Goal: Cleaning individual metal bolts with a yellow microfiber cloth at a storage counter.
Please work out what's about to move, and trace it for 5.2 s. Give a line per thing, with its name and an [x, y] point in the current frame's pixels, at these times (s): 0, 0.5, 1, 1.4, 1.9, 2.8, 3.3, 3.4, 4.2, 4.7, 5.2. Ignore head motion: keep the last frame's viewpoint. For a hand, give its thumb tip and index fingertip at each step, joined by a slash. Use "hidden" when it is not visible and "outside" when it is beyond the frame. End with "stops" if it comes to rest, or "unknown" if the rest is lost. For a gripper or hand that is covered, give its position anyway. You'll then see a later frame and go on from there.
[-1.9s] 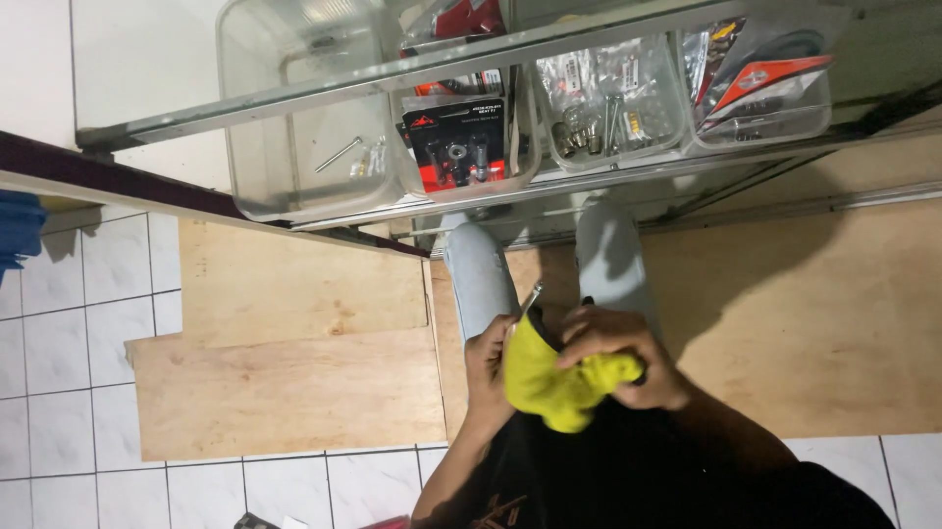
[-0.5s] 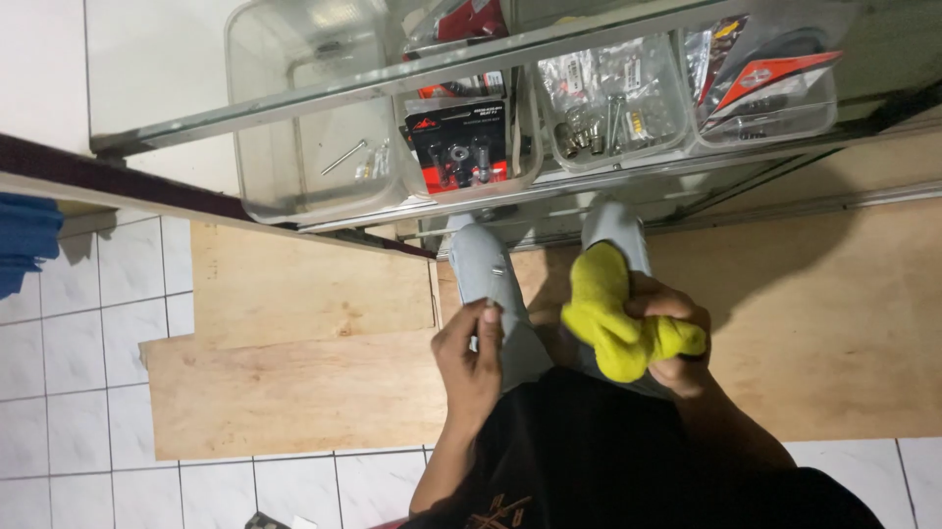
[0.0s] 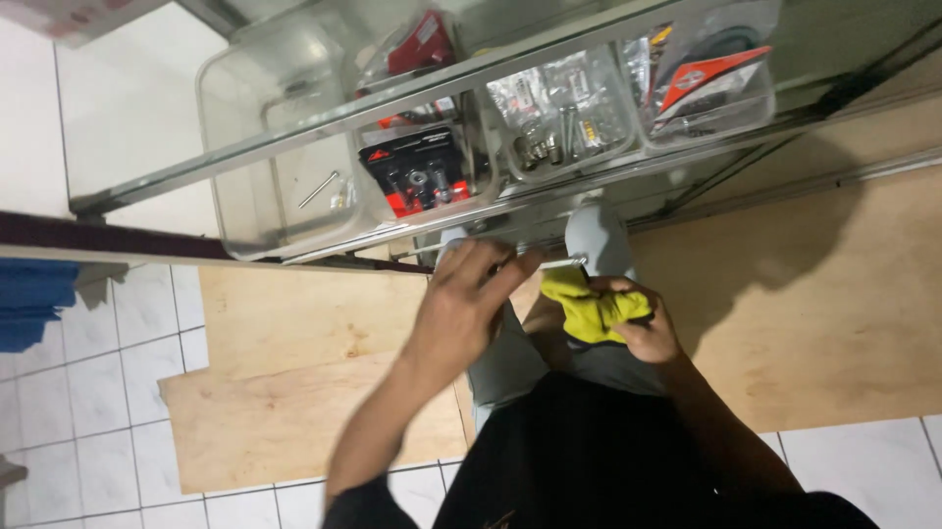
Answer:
yellow microfiber cloth: [592, 306] [580, 297] [584, 298] [589, 294] [602, 288] [609, 287] [511, 347] [527, 331] [536, 330] [507, 383] [584, 264]
long silver bolt: [318, 190] [318, 190] [318, 190] [318, 190] [318, 190] hidden hidden hidden hidden [514, 307] [522, 317]
left hand: [524, 275]/[543, 260] [537, 100]/[551, 106] [546, 125]/[545, 132] [551, 161]/[568, 156] [303, 203]/[305, 187] [361, 304]/[382, 301] [517, 346]/[530, 355] [522, 357]/[531, 372] [520, 361]/[532, 367] [500, 338]/[518, 368] [514, 342]/[528, 321]
right hand: [598, 320]/[595, 291] [584, 317]/[581, 286] [586, 310]/[588, 282] [586, 312]/[590, 282] [602, 302]/[612, 273] [615, 295]/[624, 274] [532, 366]/[512, 352] [540, 347]/[527, 335] [564, 350]/[545, 332] [525, 394]/[521, 393] [628, 349]/[600, 274]

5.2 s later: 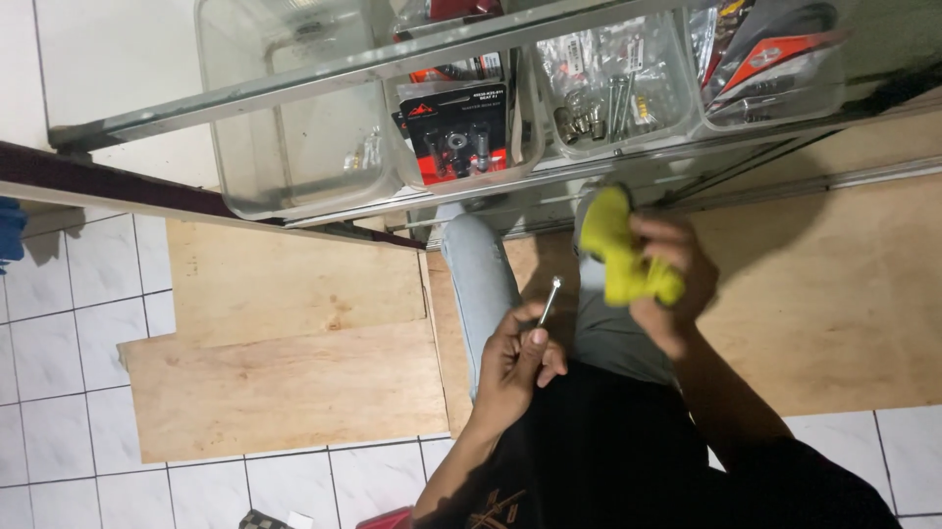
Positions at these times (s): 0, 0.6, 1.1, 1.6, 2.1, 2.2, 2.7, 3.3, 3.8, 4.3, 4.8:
yellow microfiber cloth: [621, 250] [624, 228] [564, 316] [579, 313] [606, 220] [609, 236] [562, 300] [524, 361] [620, 212] [546, 318] [551, 316]
long silver bolt: [549, 303] [561, 321] [546, 311] [532, 300] [553, 322] [537, 309] [520, 313] [500, 318] [539, 320] [528, 304] [517, 289]
left hand: [538, 328]/[551, 307] [568, 353]/[571, 349] [552, 350]/[551, 360] [526, 323]/[542, 339] [549, 346]/[565, 350] [541, 334]/[542, 324] [536, 333]/[555, 352] [541, 342]/[524, 345] [544, 346]/[553, 329] [543, 350]/[546, 358] [527, 326]/[537, 311]
right hand: [668, 339]/[634, 261] [622, 235]/[639, 219] [539, 318]/[561, 327] [595, 347]/[594, 329] [609, 219]/[612, 224] [614, 238]/[620, 241] [572, 307]/[569, 297] [538, 389]/[523, 388] [629, 210]/[629, 213] [536, 338]/[547, 329] [577, 340]/[562, 333]

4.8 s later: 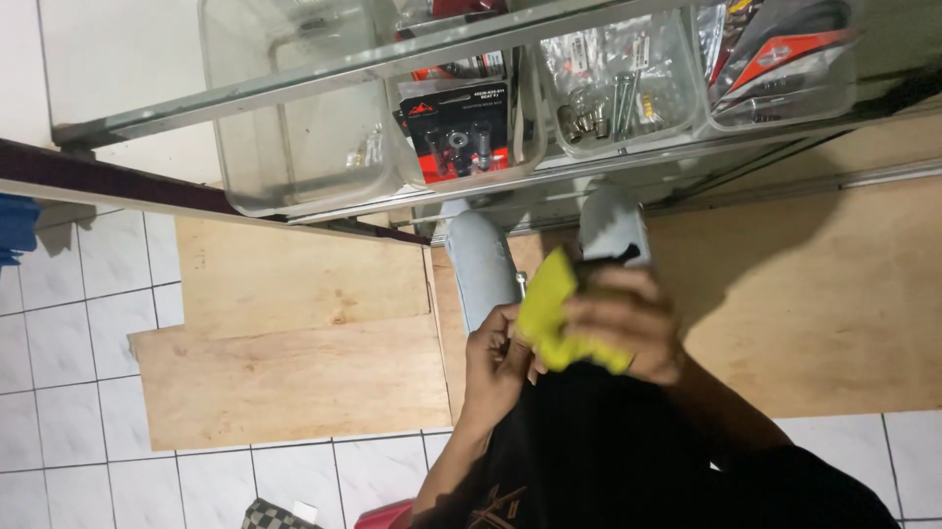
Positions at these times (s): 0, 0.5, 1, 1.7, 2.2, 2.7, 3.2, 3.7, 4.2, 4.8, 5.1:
yellow microfiber cloth: [556, 316] [566, 268] [539, 337] [553, 333] [570, 294] [522, 359] [590, 282] [546, 318] [580, 291] [576, 277] [562, 339]
long silver bolt: [523, 288] [551, 320] hidden hidden [544, 324] [541, 297] [548, 320] [536, 314] [524, 308] [552, 319] [526, 296]
left hand: [532, 326]/[543, 311] [544, 337]/[565, 341] [541, 338]/[551, 354] [546, 348]/[546, 322] [545, 339]/[556, 353] [524, 323]/[543, 330] [540, 327]/[560, 344] [537, 334]/[547, 351] [528, 327]/[550, 327] [548, 331]/[568, 329] [512, 316]/[539, 318]
right hand: [583, 342]/[568, 334] [579, 270]/[569, 266] [550, 354]/[540, 348] [560, 367]/[559, 357] [561, 300]/[574, 273] [559, 384]/[517, 378] [581, 281]/[581, 254] [564, 332]/[548, 319] [606, 316]/[594, 296] [583, 280]/[583, 265] [581, 386]/[578, 341]

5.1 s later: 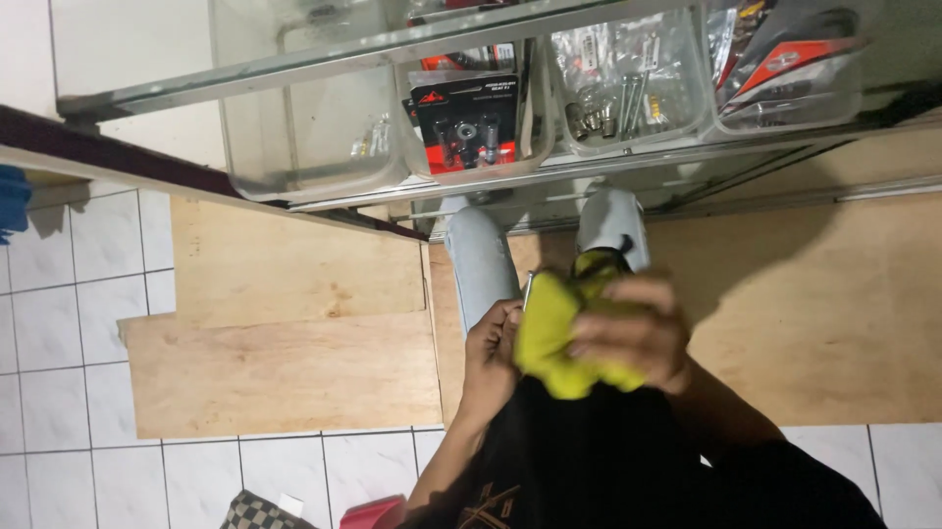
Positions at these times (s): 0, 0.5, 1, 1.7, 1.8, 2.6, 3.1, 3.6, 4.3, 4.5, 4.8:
yellow microfiber cloth: [562, 335] [586, 286] [643, 337] [604, 367] [625, 322] [619, 344] [552, 384] [594, 318] [547, 321] [576, 284] [556, 332]
long silver bolt: [527, 291] [556, 330] [534, 295] [506, 303] [500, 302] [510, 297] [490, 297] [538, 317] [546, 313] [549, 312] [523, 287]
left hand: [513, 310]/[539, 313] [558, 345]/[569, 350] [522, 310]/[546, 322] [510, 315]/[527, 304] [503, 311]/[521, 298] [515, 324]/[527, 312] [482, 320]/[508, 336] [516, 320]/[537, 346] [532, 347]/[553, 348] [537, 332]/[554, 339] [529, 320]/[531, 317]
right hand: [579, 381]/[577, 337] [604, 293]/[589, 263] [611, 354]/[618, 325] [620, 360]/[587, 355] [640, 352]/[612, 325] [687, 371]/[634, 299] [575, 380]/[553, 369] [633, 319]/[607, 291] [570, 345]/[555, 334] [586, 307]/[581, 274] [596, 368]/[570, 344]

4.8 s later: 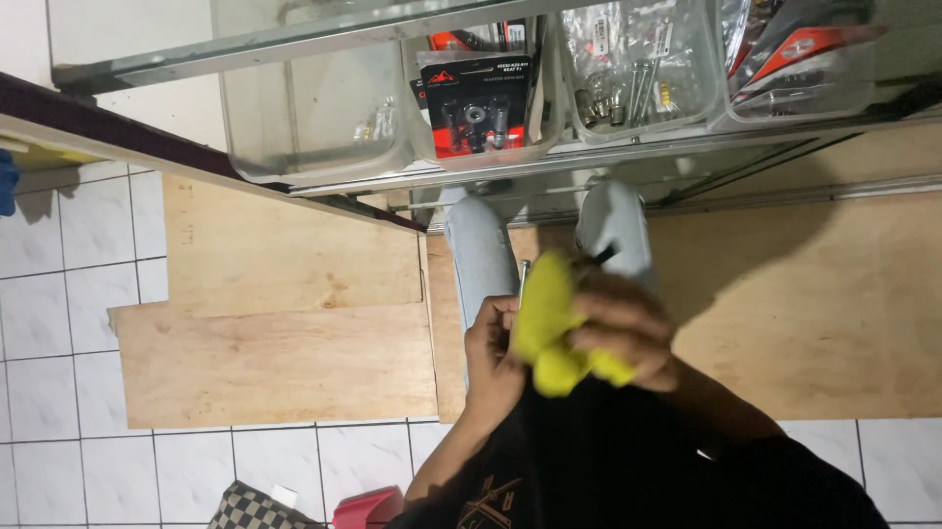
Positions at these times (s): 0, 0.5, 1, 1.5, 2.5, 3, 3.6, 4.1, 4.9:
yellow microfiber cloth: [555, 326] [626, 255] [586, 326] [556, 354] [567, 318] [549, 337] [529, 357] [555, 333] [578, 287]
long silver bolt: [523, 281] [551, 309] hidden hidden hidden hidden [541, 283] hidden hidden
left hand: [527, 314]/[529, 311] [536, 326]/[548, 335] [569, 359]/[573, 362] [570, 366]/[569, 354] [554, 345]/[561, 348] [567, 346]/[557, 344] [551, 340]/[555, 328] [526, 311]/[542, 339] [540, 308]/[554, 327]
right hand: [595, 364]/[569, 339] [638, 259]/[639, 261] [570, 354]/[593, 346] [561, 371]/[564, 372] [561, 327]/[579, 314] [550, 343]/[553, 347] [557, 374]/[530, 364] [582, 368]/[564, 340] [569, 301]/[578, 271]

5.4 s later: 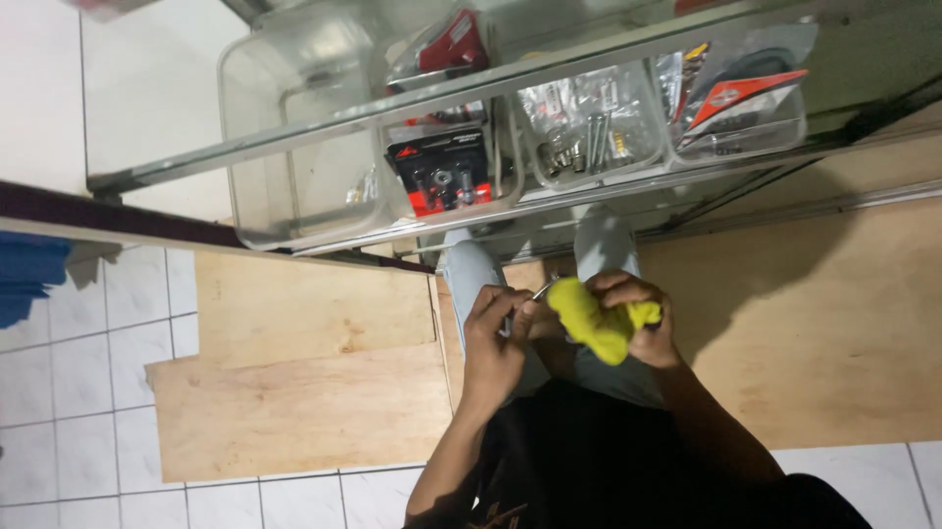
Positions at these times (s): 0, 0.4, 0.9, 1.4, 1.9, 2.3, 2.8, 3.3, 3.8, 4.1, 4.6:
yellow microfiber cloth: [596, 319] [589, 300] [584, 295] [604, 287] [621, 281] [624, 278] [622, 281] [615, 271] [613, 270] [548, 376] [656, 336]
long silver bolt: [542, 291] [581, 177] hidden hidden hidden hidden hidden hidden hidden hidden hidden
long silver bolt: hidden hidden hidden hidden [358, 114] [358, 114] [358, 114] [413, 172] [489, 251] [549, 314] [523, 330]
small clear packet of parts: [362, 188] [362, 188] [362, 188] [362, 188] [362, 188] [387, 198] [320, 203] stops
left hand: [530, 307]/[539, 303] [597, 207]/[573, 215] [583, 127]/[582, 124] [639, 179]/[615, 149] [331, 232]/[335, 224] [399, 221]/[397, 168] [340, 109]/[341, 117] [312, 126]/[291, 126] [452, 338]/[477, 347] [539, 358]/[552, 369] [521, 361]/[548, 347]
right hand: [635, 332]/[604, 307] [635, 304]/[606, 276] [589, 284]/[579, 272] [601, 280]/[595, 270] [631, 279]/[626, 274] [642, 286]/[634, 277] [638, 289]/[629, 276] [633, 281]/[622, 271] [608, 284]/[619, 268] [563, 405]/[551, 389] [608, 426]/[600, 375]

